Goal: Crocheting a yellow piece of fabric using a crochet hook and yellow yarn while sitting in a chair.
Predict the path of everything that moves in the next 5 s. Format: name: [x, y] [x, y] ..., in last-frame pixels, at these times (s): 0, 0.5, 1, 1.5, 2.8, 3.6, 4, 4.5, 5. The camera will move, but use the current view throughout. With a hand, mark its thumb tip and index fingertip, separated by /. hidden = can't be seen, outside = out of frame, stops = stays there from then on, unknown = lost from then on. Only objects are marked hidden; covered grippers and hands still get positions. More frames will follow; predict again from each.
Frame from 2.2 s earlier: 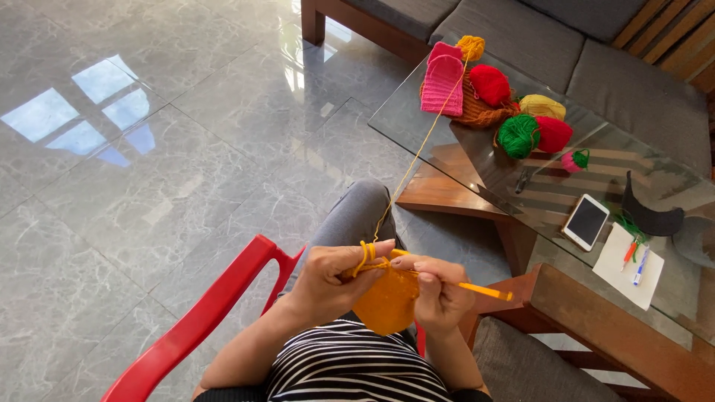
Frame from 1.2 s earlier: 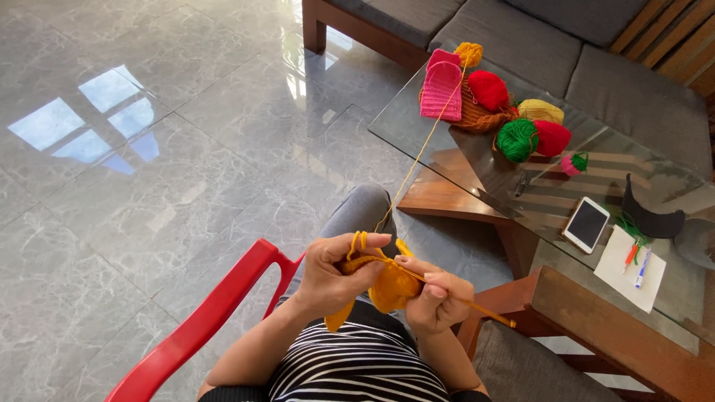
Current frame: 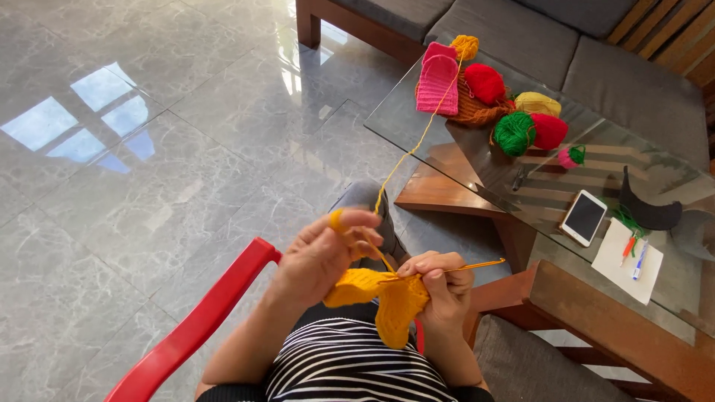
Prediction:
yellow crocheted piece: [389, 299] [391, 298] [392, 268] [380, 292] [384, 280] [369, 297] [370, 302] [375, 293] [378, 288]
orange crochet hook: [445, 270] [451, 276] [429, 299] [452, 273] [424, 299] [451, 282] [441, 260] [428, 280] [433, 279]
left hand: [336, 239]/[353, 224] [351, 281]/[371, 223] [398, 274]/[369, 205] [386, 282]/[370, 199] [392, 271]/[376, 210] [368, 269]/[380, 227] [369, 278]/[387, 236] [385, 268]/[375, 220] [366, 265]/[372, 246]
right hand: [434, 269]/[420, 274] [433, 276]/[422, 273] [413, 278]/[414, 275] [447, 273]/[431, 269] [399, 265]/[401, 263] [440, 278]/[430, 270] [442, 260]/[425, 262] [411, 266]/[402, 264] [404, 260]/[401, 260]

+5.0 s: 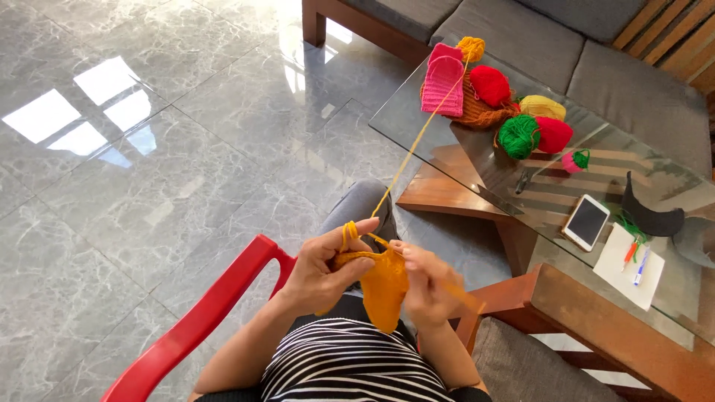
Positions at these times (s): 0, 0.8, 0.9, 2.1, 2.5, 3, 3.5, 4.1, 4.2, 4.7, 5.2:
yellow crocheted piece: [383, 287] [377, 293] [378, 293] [383, 294] [380, 289] [367, 274] [375, 283] [372, 294] [377, 290] [388, 293] [391, 282]
orange crochet hook: [438, 279] [446, 263] [446, 272] [448, 282] [434, 301] [414, 295] [439, 300] [435, 277] [436, 271] [446, 270] [433, 292]
left hand: [372, 263]/[379, 245] [371, 274]/[373, 260] [372, 270]/[374, 259] [373, 267]/[377, 260] [376, 258]/[377, 256] [387, 268]/[387, 221] [380, 260]/[383, 230] [390, 269]/[397, 240] [390, 274]/[397, 245] [389, 313]/[392, 212] [400, 263]/[398, 220]
right hand: [410, 260]/[406, 259] [437, 263]/[421, 262] [431, 269]/[418, 265] [423, 275]/[415, 270] [407, 279]/[401, 272] [392, 271]/[395, 265] [423, 293]/[419, 283] [415, 269]/[409, 265] [421, 263]/[413, 262] [426, 270]/[414, 269] [412, 265]/[413, 260]

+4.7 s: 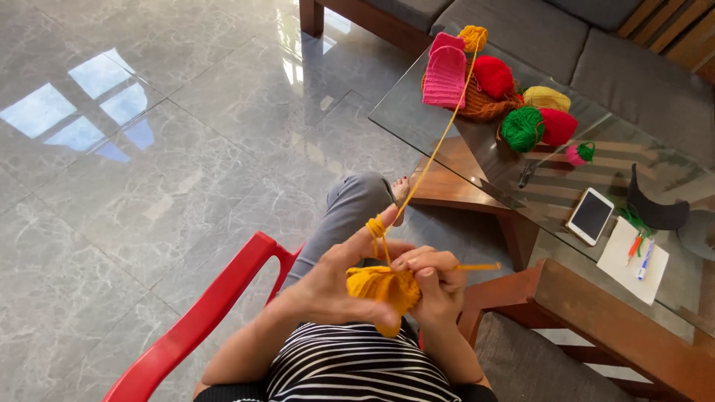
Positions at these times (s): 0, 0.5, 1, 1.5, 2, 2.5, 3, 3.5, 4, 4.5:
yellow crocheted piece: [385, 291] [389, 281] [394, 282] [386, 289] [394, 280] [389, 281] [382, 282] [370, 299] [381, 298] [374, 303]
orange crochet hook: [445, 268] [432, 290] [465, 269] [464, 260] [456, 263] [441, 284] [456, 257] [462, 264] [460, 275] [464, 277]
left hand: [386, 314]/[389, 209] [398, 262]/[395, 218] [399, 255]/[394, 208] [395, 259]/[405, 228] [392, 245]/[402, 226] [406, 260]/[403, 229] [392, 258]/[385, 206] [388, 273]/[400, 221] [398, 270]/[390, 214] [390, 272]/[396, 233]
right hand: [425, 268]/[412, 267] [410, 263]/[411, 258] [451, 261]/[437, 255] [462, 262]/[447, 261] [440, 255]/[430, 252] [422, 259]/[421, 253] [449, 254]/[433, 248] [455, 263]/[440, 258] [440, 270]/[430, 261] [454, 273]/[442, 264]

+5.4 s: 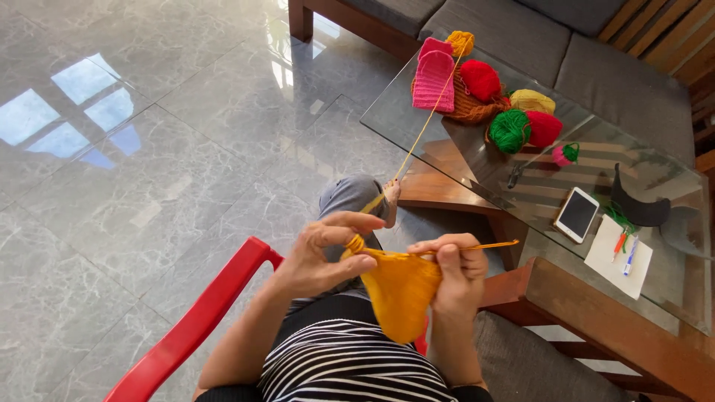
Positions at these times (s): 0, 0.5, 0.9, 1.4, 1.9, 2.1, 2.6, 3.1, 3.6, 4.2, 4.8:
yellow crocheted piece: [399, 293] [416, 310] [399, 290] [391, 300] [391, 293] [389, 298] [385, 297] [384, 275] [384, 298] [381, 294] [390, 270]
orange crochet hook: [460, 249] [470, 264] [460, 304] [457, 249] [455, 284] [447, 247] [463, 258] [415, 282] [464, 294] [453, 271] [461, 239]
left hand: [379, 263]/[367, 260] [395, 308]/[391, 190] [407, 262]/[398, 194] [396, 272]/[378, 189] [403, 274]/[383, 197] [398, 267]/[385, 197] [389, 269]/[383, 205] [393, 250]/[380, 204] [389, 271]/[381, 199] [401, 262]/[397, 222] [404, 239]/[389, 175]
right hand: [448, 245]/[435, 249] [463, 261]/[447, 265] [445, 276]/[446, 270] [465, 252]/[447, 251] [431, 257]/[426, 251] [451, 247]/[438, 245] [461, 257]/[445, 253] [400, 262]/[401, 255] [452, 290]/[438, 278] [430, 260]/[426, 257] [453, 236]/[438, 233]

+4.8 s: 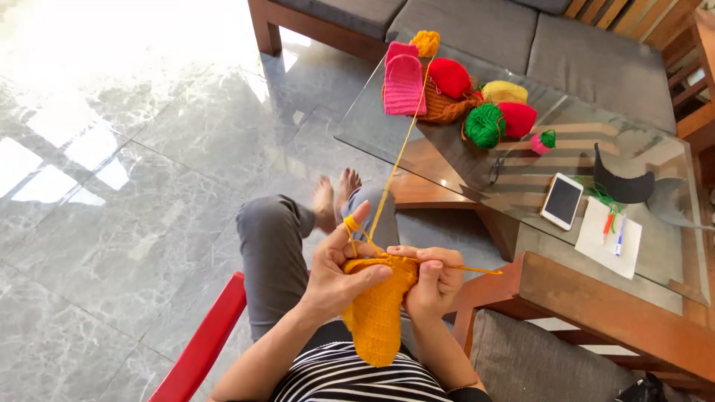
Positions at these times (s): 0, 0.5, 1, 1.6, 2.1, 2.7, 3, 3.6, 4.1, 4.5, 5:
yellow crocheted piece: [377, 307] [356, 275] [367, 173] [357, 143] [347, 140] [340, 140] [329, 147] [336, 149] [347, 140] [364, 135] [359, 143]
orange crochet hook: [445, 265] [455, 235] [429, 132] [410, 105] [405, 105] [401, 112] [401, 114] [380, 112] [390, 113] [398, 102] [392, 110]
left hand: [387, 272]/[364, 206] [378, 240]/[388, 223] [390, 132]/[383, 79] [371, 116]/[362, 86] [362, 119]/[358, 89] [352, 112]/[354, 94] [349, 126]/[357, 108] [352, 119]/[353, 101] [348, 106]/[347, 107] [314, 68]/[319, 85] [334, 99]/[321, 113]
right hand: [436, 263]/[422, 260] [448, 232]/[437, 232] [401, 116]/[398, 116] [406, 100]/[395, 106] [404, 100]/[394, 108] [395, 106]/[387, 113] [400, 111]/[390, 119] [384, 108]/[374, 116] [388, 110]/[379, 117] [399, 97]/[392, 109] [393, 104]/[385, 115]

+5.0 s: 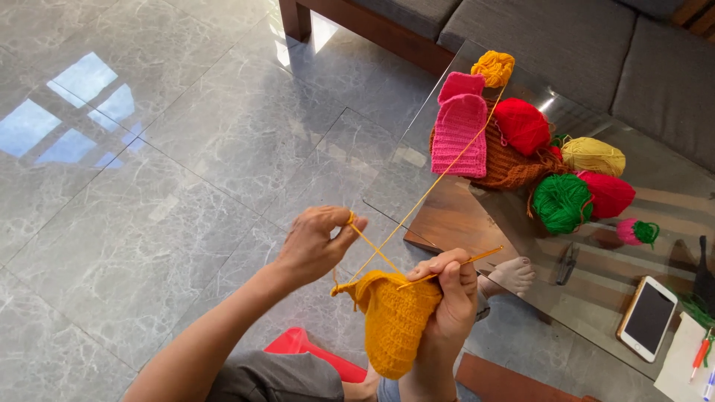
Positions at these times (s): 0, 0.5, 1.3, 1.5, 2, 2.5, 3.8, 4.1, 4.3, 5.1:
yellow crocheted piece: [394, 318] [394, 312] [394, 307] [375, 292] [366, 286] [362, 297] [366, 306] [362, 300] [360, 293] [354, 290]
orange crochet hook: [450, 269] [457, 273] [455, 271] [438, 297] [433, 252] [433, 244] [432, 246] [439, 252] [450, 270] [409, 289]
left hand: [365, 223]/[344, 242] [366, 226]/[362, 171] [404, 291]/[373, 180] [401, 260]/[366, 181] [388, 266]/[360, 176] [389, 271]/[376, 186] [387, 275]/[389, 208] [385, 275]/[385, 207] [384, 272]/[386, 212] [379, 265]/[359, 189]
right hand: [452, 263]/[437, 272] [460, 269]/[444, 275] [449, 267]/[432, 266] [423, 265]/[421, 257] [437, 248]/[423, 245] [446, 244]/[428, 240] [446, 244]/[430, 248] [452, 249]/[434, 252] [446, 266]/[424, 264] [395, 269]/[389, 259]

